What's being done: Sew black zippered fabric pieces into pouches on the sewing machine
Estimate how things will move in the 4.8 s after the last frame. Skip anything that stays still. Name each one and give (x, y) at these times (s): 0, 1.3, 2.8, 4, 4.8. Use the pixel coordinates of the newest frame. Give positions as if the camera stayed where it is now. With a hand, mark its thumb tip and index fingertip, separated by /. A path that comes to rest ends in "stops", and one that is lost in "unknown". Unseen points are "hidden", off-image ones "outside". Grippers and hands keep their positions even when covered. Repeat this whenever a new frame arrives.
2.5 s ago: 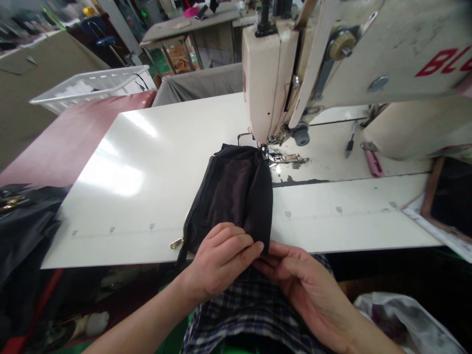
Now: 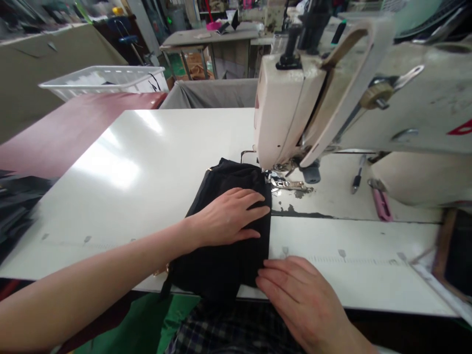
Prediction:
black zippered fabric pouch: (225, 228) (230, 168) (217, 200) stops
left hand: (261, 233)/(270, 210) (248, 198)/(263, 194) (258, 226)/(268, 200) (260, 185)/(258, 187) (259, 181)/(258, 182)
right hand: (273, 289)/(256, 282) (289, 210)/(266, 194) (269, 211)/(272, 218) (269, 207)/(265, 189) (267, 204)/(265, 190)

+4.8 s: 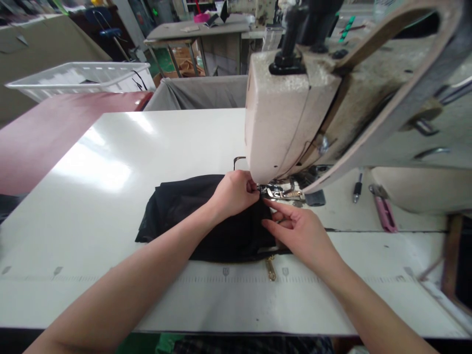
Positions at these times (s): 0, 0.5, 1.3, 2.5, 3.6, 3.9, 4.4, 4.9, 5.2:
black zippered fabric pouch: (206, 218) (206, 212) (206, 210) (204, 211) (207, 186) (208, 185) (207, 185) (207, 177) (207, 176)
left hand: (255, 192)/(253, 194) (256, 244)/(258, 238) (264, 247)/(267, 243) (264, 241)/(264, 246) (256, 213)/(266, 208) (257, 213)/(266, 208) (254, 213)/(266, 207) (253, 200)/(260, 199) (252, 199)/(259, 198)
right hand: (264, 220)/(262, 201) (267, 248)/(271, 213) (265, 244)/(273, 223) (290, 259)/(266, 244) (277, 227)/(268, 209) (283, 224)/(272, 206) (279, 217)/(268, 204) (283, 215)/(273, 200) (285, 215)/(274, 202)

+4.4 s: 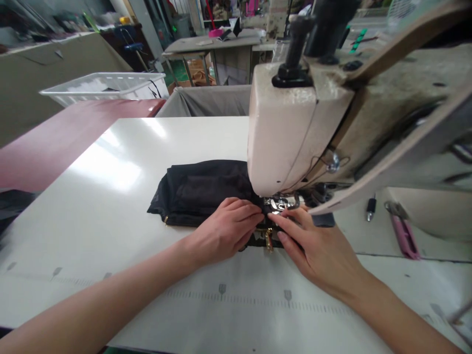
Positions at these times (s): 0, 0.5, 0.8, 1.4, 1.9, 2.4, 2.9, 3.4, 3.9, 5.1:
black zippered fabric pouch: (208, 194) (208, 185) (209, 185) (211, 183) (207, 184) (192, 228) (205, 208) (203, 211) (202, 209) (205, 205)
left hand: (255, 227)/(268, 220) (255, 212)/(262, 211) (253, 210)/(262, 210) (252, 211)/(264, 204) (248, 212)/(258, 203) (250, 241)/(264, 228) (253, 223)/(266, 202) (250, 227)/(264, 214) (251, 225)/(265, 208) (251, 217)/(256, 209)
right hand: (282, 232)/(271, 217) (287, 230)/(276, 213) (288, 230)/(277, 215) (290, 229)/(279, 216) (292, 226)/(281, 213) (269, 267)/(255, 243) (269, 253)/(262, 229) (267, 260)/(259, 235) (264, 256)/(258, 235) (265, 251)/(259, 226)

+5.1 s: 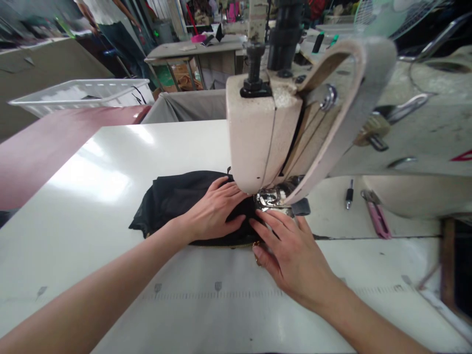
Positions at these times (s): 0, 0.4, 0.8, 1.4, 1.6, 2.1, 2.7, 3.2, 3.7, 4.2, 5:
black zippered fabric pouch: (196, 207) (196, 206) (195, 207) (196, 204) (189, 202) (186, 214) (180, 230) (176, 239) (188, 195) (196, 202) (191, 217)
left hand: (242, 215)/(246, 208) (242, 210)/(242, 197) (243, 209)/(242, 198) (244, 237)/(246, 229) (235, 210)/(237, 217) (240, 203)/(238, 207) (218, 215)/(221, 209) (220, 221)/(221, 212) (213, 220)/(225, 226) (248, 228)/(250, 222) (252, 248)/(251, 239)
right hand: (256, 246)/(250, 223) (256, 245)/(250, 221) (259, 245)/(252, 222) (268, 263)/(253, 251) (276, 273)/(250, 255) (231, 226)/(237, 225) (236, 239)/(241, 231) (224, 239)/(227, 247) (264, 223)/(256, 221) (281, 227)/(262, 220) (277, 239)/(269, 223)

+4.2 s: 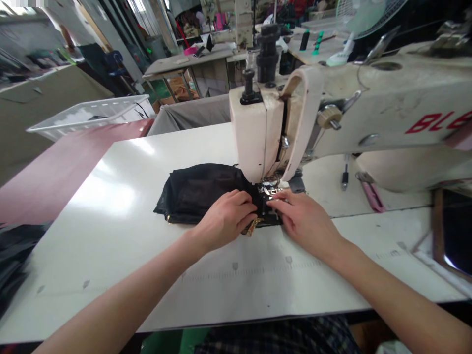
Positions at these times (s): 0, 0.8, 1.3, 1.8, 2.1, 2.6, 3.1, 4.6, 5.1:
black zippered fabric pouch: (208, 196) (205, 209) (203, 210) (203, 212) (202, 213) (203, 212) (203, 212) (205, 205) (204, 204)
left hand: (256, 212)/(257, 209) (261, 229)/(260, 223) (260, 229)/(268, 211) (261, 231)/(265, 223) (261, 230)/(268, 210) (261, 231)/(265, 217) (260, 231)/(264, 217) (262, 220)/(262, 216) (258, 220)/(263, 214)
right hand: (284, 210)/(267, 207) (281, 219)/(273, 208) (279, 218)/(271, 209) (272, 200)/(275, 204) (272, 199)/(275, 205) (268, 220)/(261, 204) (268, 220)/(261, 208) (275, 224)/(266, 207) (277, 218)/(266, 209)

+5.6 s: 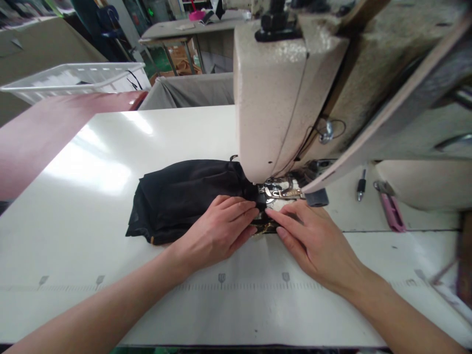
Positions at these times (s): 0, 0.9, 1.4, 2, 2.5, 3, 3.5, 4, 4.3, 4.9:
black zippered fabric pouch: (192, 202) (192, 204) (193, 201) (192, 197) (194, 189) (198, 182) (192, 185) (174, 231) (169, 243) (166, 243)
left hand: (254, 227)/(263, 214) (254, 228)/(264, 215) (253, 225)/(263, 213) (252, 219)/(264, 206) (248, 210)/(262, 200) (243, 203)/(260, 192) (237, 201)/(255, 189) (211, 292)/(233, 271) (219, 250)/(224, 244) (206, 254)/(210, 251)
right hand: (280, 229)/(267, 213) (277, 222)/(267, 215) (275, 222)/(267, 210) (277, 220)/(265, 206) (274, 216)/(264, 200) (277, 220)/(268, 199) (280, 217)/(270, 202) (284, 215)/(274, 211) stops

